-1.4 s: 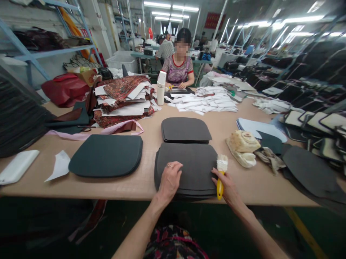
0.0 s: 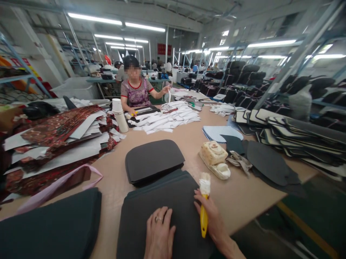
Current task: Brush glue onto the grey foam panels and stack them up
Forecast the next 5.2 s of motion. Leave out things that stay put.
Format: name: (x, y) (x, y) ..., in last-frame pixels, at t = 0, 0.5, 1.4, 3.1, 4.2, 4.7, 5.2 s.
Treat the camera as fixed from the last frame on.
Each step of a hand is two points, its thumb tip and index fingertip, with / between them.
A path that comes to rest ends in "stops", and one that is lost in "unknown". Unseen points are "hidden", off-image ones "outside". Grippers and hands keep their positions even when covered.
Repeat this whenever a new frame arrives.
yellow-handled glue brush: (204, 205) (205, 208) (206, 202) (192, 197) hidden (196, 190) (196, 191)
left hand: (167, 224)/(172, 210) (183, 181)/(184, 180) (184, 176)/(184, 180) (127, 232)/(126, 218) (125, 230)/(128, 214) (125, 227)/(130, 214) (131, 225)/(141, 209)
right hand: (197, 203)/(194, 197) (200, 207)/(195, 201) (199, 208)/(195, 202) (186, 206)/(185, 201) unknown

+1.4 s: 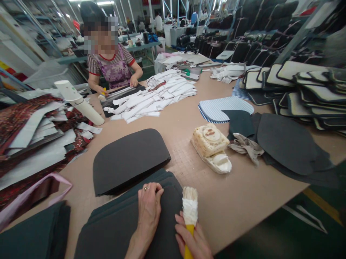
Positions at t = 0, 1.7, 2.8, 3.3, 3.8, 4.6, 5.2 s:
yellow-handled glue brush: (190, 224) (171, 218) hidden (180, 203) (178, 207) (176, 217) (181, 211)
left hand: (160, 188)/(162, 193) outside outside/(81, 254) outside/(85, 253) outside/(98, 246) outside/(106, 242) outside/(101, 236)
right hand: (180, 233)/(173, 227) (163, 229)/(164, 219) unknown

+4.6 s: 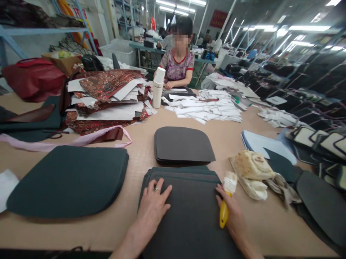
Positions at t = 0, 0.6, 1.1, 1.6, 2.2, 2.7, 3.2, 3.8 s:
yellow-handled glue brush: (227, 199) (223, 200) (218, 195) (194, 193) (133, 183) (232, 203) outside (295, 196)
dark green fabric panel: (70, 180) (70, 180) (70, 180) (63, 189) (93, 200) (182, 218) (190, 205) (190, 205)
left hand: (163, 204)/(171, 187) (175, 203)/(169, 182) (106, 203)/(105, 190) (87, 198)/(90, 206) (70, 245)/(102, 230) (134, 235)/(132, 210) (175, 192)/(171, 180) (179, 189)/(173, 175)
right hand: (215, 199)/(214, 189) (214, 200)/(213, 192) (211, 200)/(207, 190) (180, 202)/(182, 187) (114, 191)/(119, 167) (219, 206)/(218, 187) outside/(318, 202) (286, 188)/(277, 189)

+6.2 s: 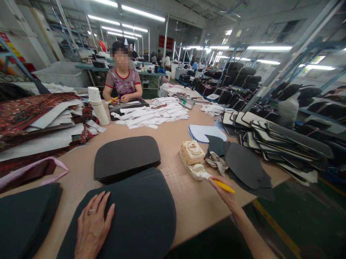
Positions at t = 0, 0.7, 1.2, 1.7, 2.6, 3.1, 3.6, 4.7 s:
yellow-handled glue brush: (216, 182) (215, 184) (225, 186) (199, 162) (95, 159) (95, 153) (111, 134) (157, 130)
left hand: (112, 206)/(108, 193) (112, 206)/(108, 194) (112, 206)/(109, 193) (124, 192)/(124, 180) (125, 180)/(123, 173) (125, 181)/(124, 172) (123, 180)/(123, 172) (123, 177)/(126, 171)
right hand: (212, 181)/(212, 179) (212, 184)/(210, 180) (217, 181)/(216, 181) (190, 152)/(185, 154) (88, 162)/(92, 162) (87, 156)/(92, 156) (102, 134)/(108, 137) (154, 130)/(155, 133)

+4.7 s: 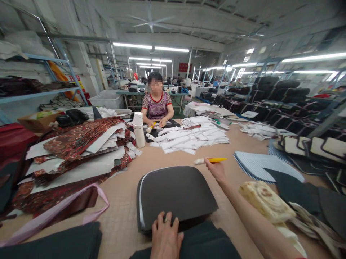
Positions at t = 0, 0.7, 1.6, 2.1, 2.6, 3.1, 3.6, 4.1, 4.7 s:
yellow-handled glue brush: (210, 160) (228, 188) (149, 209) (150, 173) (197, 162) (175, 205) (160, 219) (216, 209) (273, 207)
left hand: (179, 233)/(179, 221) (179, 229)/(181, 221) (182, 242)/(178, 226) (182, 242)/(177, 224) (180, 242)/(179, 224) (134, 217)/(144, 199) (136, 221)/(145, 202) (137, 220)/(147, 201) (183, 220)/(183, 199)
right hand: (206, 160)/(205, 163) (221, 186)/(219, 186) (143, 213)/(143, 210) (146, 172)/(147, 172) (192, 160)/(193, 164) (165, 204)/(168, 207) (153, 223)/(155, 225) (209, 209)/(211, 213) (260, 205)/(252, 200)

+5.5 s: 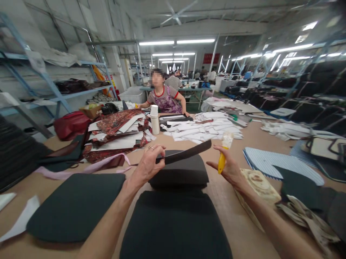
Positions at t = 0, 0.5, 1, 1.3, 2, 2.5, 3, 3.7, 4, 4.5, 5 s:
yellow-handled glue brush: (224, 153) (230, 184) outside (251, 258) outside outside outside outside outside outside outside
grey foam panel: (183, 153) (177, 172) (178, 189) (172, 216) (174, 242) (174, 240) (175, 241) (173, 240) (173, 240) (178, 242) (173, 245)
left hand: (161, 159)/(165, 159) (136, 175)/(136, 165) unknown
right hand: (209, 162)/(213, 149) (211, 185)/(216, 178) (228, 243)/(232, 218) outside/(238, 224) outside/(230, 237) outside/(228, 237) outside/(227, 238) outside/(229, 243) outside/(229, 244) outside/(230, 249) outside/(210, 258)

